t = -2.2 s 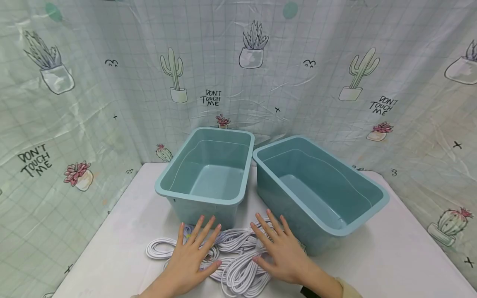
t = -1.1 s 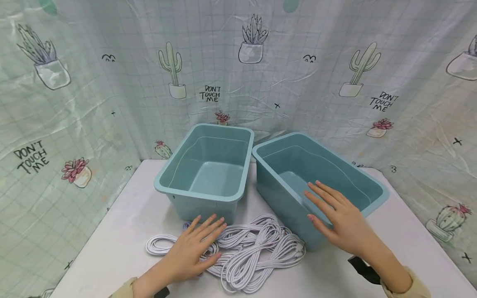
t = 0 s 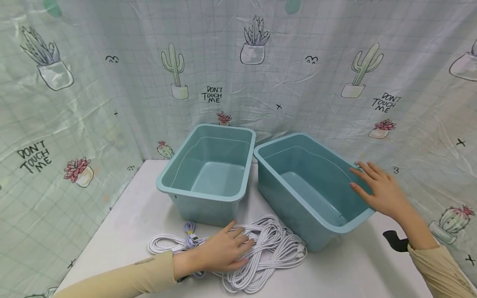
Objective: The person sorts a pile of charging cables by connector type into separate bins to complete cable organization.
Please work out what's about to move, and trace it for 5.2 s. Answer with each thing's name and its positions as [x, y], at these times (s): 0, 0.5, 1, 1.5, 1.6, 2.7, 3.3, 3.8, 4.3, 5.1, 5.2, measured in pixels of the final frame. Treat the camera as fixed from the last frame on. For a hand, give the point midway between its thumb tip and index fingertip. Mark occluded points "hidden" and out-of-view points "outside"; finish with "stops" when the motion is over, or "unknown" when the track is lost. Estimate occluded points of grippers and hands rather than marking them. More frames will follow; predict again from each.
coiled white charging cable: [254, 251] [255, 251] [251, 250] [244, 244] [242, 243] [238, 241] [236, 238] [235, 229] [226, 203] [211, 165] [210, 162]
left hand: [249, 253] [257, 257] [260, 258] [253, 244] [251, 243] [248, 243] [244, 240] [244, 230] [231, 207] [215, 167] [214, 163]

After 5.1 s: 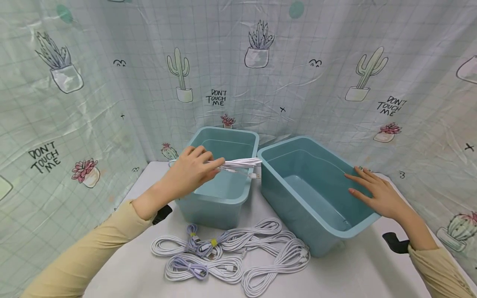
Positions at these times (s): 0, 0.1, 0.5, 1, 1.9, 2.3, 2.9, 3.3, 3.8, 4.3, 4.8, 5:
coiled white charging cable: [215, 166] [213, 163] [209, 148] [212, 144] [216, 148] [219, 170] [221, 188] stops
left hand: [219, 168] [218, 165] [214, 152] [215, 147] [218, 151] [218, 151] [218, 154] [215, 162] [219, 180] [241, 210] [262, 239] [267, 249]

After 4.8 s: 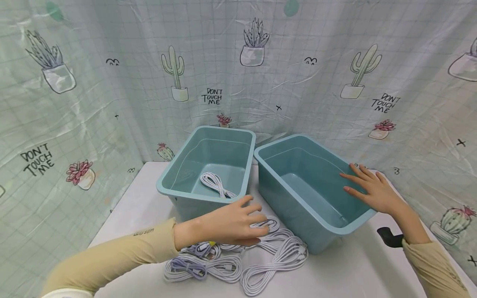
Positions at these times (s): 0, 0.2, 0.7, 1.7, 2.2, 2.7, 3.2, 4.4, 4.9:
coiled white charging cable: [274, 266] [274, 266] [274, 266] [274, 266] [274, 264] [272, 264] [269, 262] [261, 249] [254, 239]
left hand: [261, 237] [265, 247] [273, 264] [268, 278] [269, 277] [271, 272] [269, 268] [268, 243] [261, 239]

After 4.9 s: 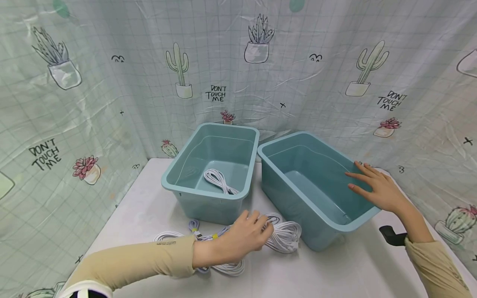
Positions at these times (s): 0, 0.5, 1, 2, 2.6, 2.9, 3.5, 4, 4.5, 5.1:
coiled white charging cable: [258, 236] [249, 230] [237, 221] [211, 167] [200, 138] [202, 135] [209, 132] [210, 132] [218, 182] [218, 182]
left hand: [265, 236] [255, 229] [240, 218] [210, 169] [200, 142] [201, 137] [211, 136] [211, 136] [214, 137] [217, 144]

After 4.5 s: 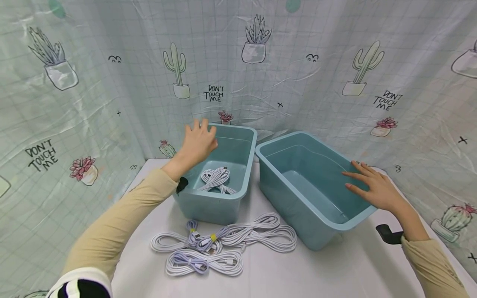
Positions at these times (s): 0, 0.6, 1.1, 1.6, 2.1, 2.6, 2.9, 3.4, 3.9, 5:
left hand: [211, 136] [214, 143] [219, 157] [228, 175] [242, 195] [254, 216] [258, 230] stops

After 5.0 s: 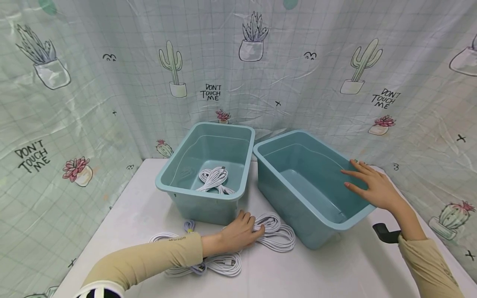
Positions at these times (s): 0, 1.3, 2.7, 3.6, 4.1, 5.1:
coiled white charging cable: [249, 228] [251, 228] [252, 227] [258, 214] [244, 186] [211, 139]
left hand: [258, 233] [256, 230] [258, 229] [262, 216] [250, 188] [213, 139]

